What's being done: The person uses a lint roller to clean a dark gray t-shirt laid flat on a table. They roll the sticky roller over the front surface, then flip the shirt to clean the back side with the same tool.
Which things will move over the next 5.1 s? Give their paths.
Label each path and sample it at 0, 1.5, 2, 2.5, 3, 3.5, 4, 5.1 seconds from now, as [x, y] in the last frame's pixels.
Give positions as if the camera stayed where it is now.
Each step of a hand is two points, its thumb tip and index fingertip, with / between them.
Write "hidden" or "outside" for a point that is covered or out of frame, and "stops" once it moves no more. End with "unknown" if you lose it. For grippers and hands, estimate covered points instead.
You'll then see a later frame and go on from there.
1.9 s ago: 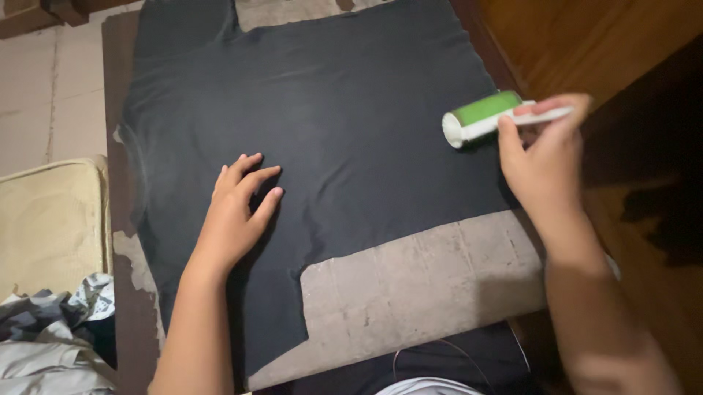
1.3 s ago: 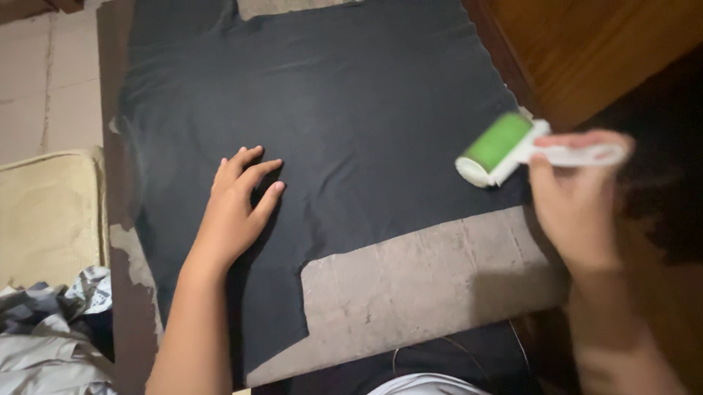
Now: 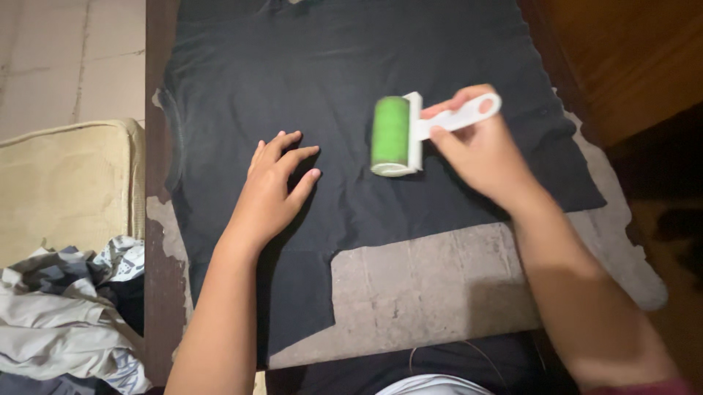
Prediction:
green and white lint roller: [409, 133] [386, 162] [452, 153] [347, 180] [406, 177] [341, 193] [424, 194] [419, 208]
left hand: [315, 174]/[315, 149] [248, 167]/[231, 142] [240, 165]/[230, 143] [232, 165]/[228, 143] [231, 164]/[227, 143] stops
right hand: [436, 130]/[453, 105] [435, 144]/[448, 125] [506, 121]/[525, 105] [396, 164]/[407, 149] [460, 157]/[472, 140] [388, 177]/[396, 164] [482, 169]/[493, 155] [478, 191]/[487, 176]

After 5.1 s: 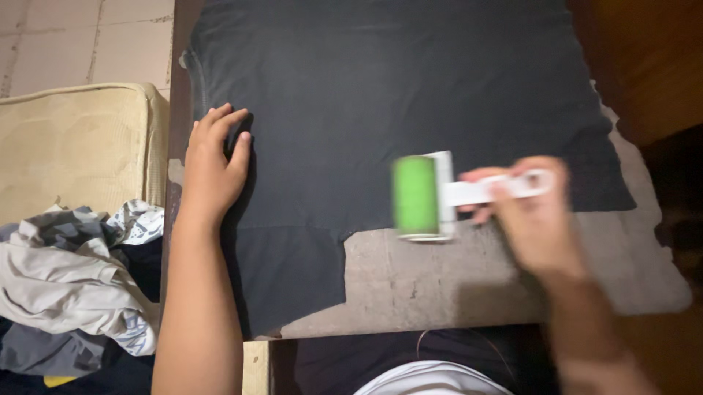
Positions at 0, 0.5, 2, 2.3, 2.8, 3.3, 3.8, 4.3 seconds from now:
green and white lint roller: [435, 195] [427, 203] [305, 203] [283, 181] [290, 216] [277, 208] [275, 181] [268, 234]
left hand: [246, 135]/[243, 113] [242, 135]/[240, 110] [333, 252]/[338, 223] [302, 228]/[306, 206] [288, 280]/[302, 253] [283, 253]/[284, 232] [281, 211]/[257, 212] [261, 262]/[226, 269]
right hand: [497, 181]/[508, 166] [488, 192]/[498, 175] [351, 263]/[351, 223] [400, 243]/[398, 216] [426, 241]/[420, 223] [424, 237]/[419, 219] stops

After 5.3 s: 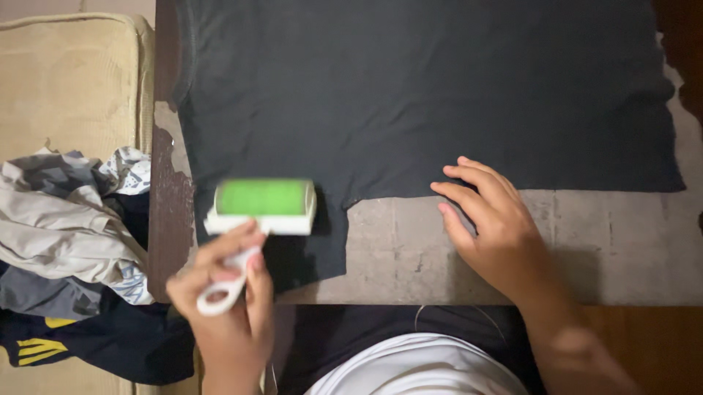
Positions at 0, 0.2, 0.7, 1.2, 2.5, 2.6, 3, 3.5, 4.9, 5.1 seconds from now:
green and white lint roller: [258, 213] [254, 144] [246, 203] [221, 116] [205, 159] [201, 194] [202, 211] [204, 267] [213, 173] [208, 224]
left hand: [261, 256]/[224, 270] [248, 176]/[222, 184] [250, 248]/[216, 261] [220, 145]/[194, 156] [194, 188]/[173, 190] [192, 233]/[163, 238] [196, 248]/[167, 257] [198, 300]/[164, 315] [200, 197]/[174, 204] [189, 252]/[164, 256]

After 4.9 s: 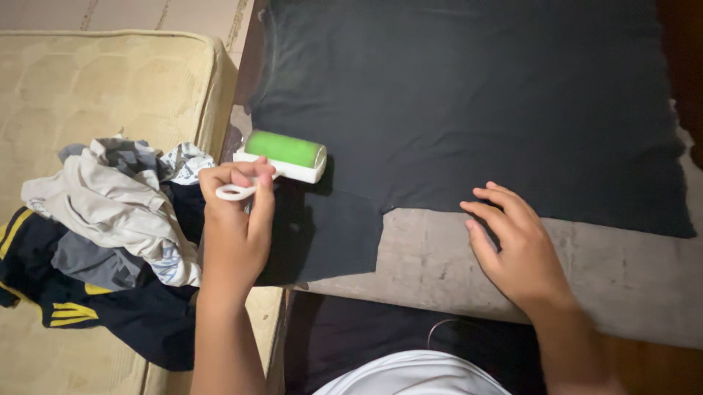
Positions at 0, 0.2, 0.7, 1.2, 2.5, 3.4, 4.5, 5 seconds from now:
green and white lint roller: [279, 160] [266, 203] [315, 228] [327, 246] [329, 246] [334, 217] [330, 188] [561, 170]
left hand: [265, 179]/[243, 182] [247, 225]/[227, 225] [297, 273]/[270, 268] [324, 287]/[297, 282] [326, 285]/[297, 281] [324, 247]/[302, 245] [275, 190]/[268, 184] [524, 147]/[523, 140]
right hand: [468, 226]/[466, 205] [469, 225]/[466, 206] [468, 225]/[466, 204] [469, 225]/[466, 205] [472, 226]/[469, 205] [500, 246]/[501, 226] [553, 235]/[554, 222] [595, 254]/[607, 243]

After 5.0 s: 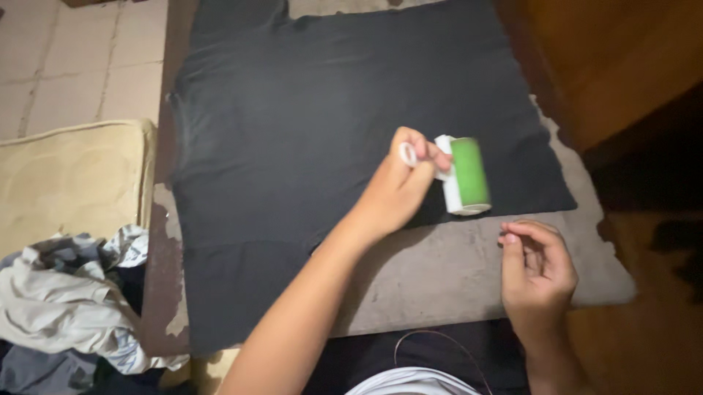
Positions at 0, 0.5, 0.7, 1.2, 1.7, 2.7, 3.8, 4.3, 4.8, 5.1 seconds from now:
green and white lint roller: [458, 173] [489, 229] [463, 258] [442, 263] stops
dark gray t-shirt: [346, 129] [346, 129] [346, 129] [346, 129] [346, 129] [346, 129] [354, 99] [355, 102] stops
left hand: [426, 160]/[422, 155] [437, 211]/[433, 198] [417, 246]/[410, 229] [393, 267]/[389, 249] [327, 283]/[310, 248] [253, 307]/[250, 281] [191, 100]/[165, 75] [227, 208]/[205, 179] [231, 164]/[230, 157] [209, 174]/[206, 169]
right hand: [508, 238]/[513, 227] [466, 271]/[504, 208] [446, 305]/[460, 224] [423, 310]/[416, 250] [505, 221]/[503, 196] [547, 201]/[550, 196] [527, 80]/[539, 65] [515, 169]/[511, 140] [503, 141]/[505, 138] [531, 149]/[534, 147]

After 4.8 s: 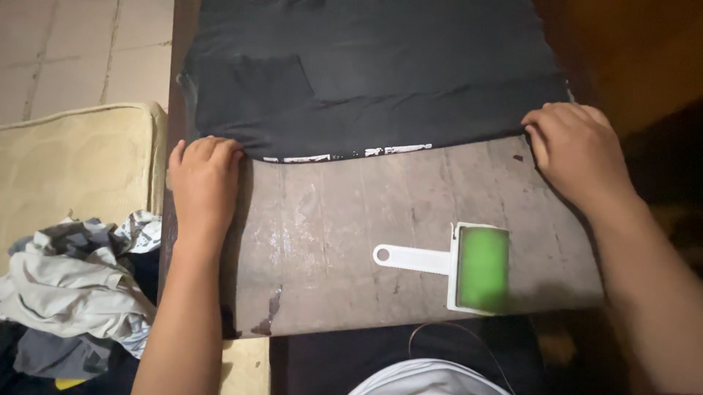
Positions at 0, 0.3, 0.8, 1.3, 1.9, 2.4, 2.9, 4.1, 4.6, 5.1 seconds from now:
dark gray t-shirt: [371, 82] [370, 89] [372, 141] [374, 144] [375, 150] [362, 127] [376, 117] [376, 139] [386, 136] [382, 115]
left hand: [236, 152]/[235, 145] [212, 166]/[210, 160] [213, 201]/[204, 181] [226, 201]/[211, 173] [206, 169]/[201, 164] [150, 91]/[152, 76] [222, 172]/[179, 139] [189, 169]/[190, 165] [225, 205]/[212, 187] [138, 128]/[165, 115]
right hand: [531, 131]/[533, 127] [563, 142]/[566, 139] [571, 165]/[569, 149] [564, 167]/[566, 152] [571, 145]/[573, 139] [564, 95]/[569, 82] [552, 150]/[590, 102] [608, 129]/[620, 97] [578, 140]/[600, 99] [639, 101]/[670, 68]

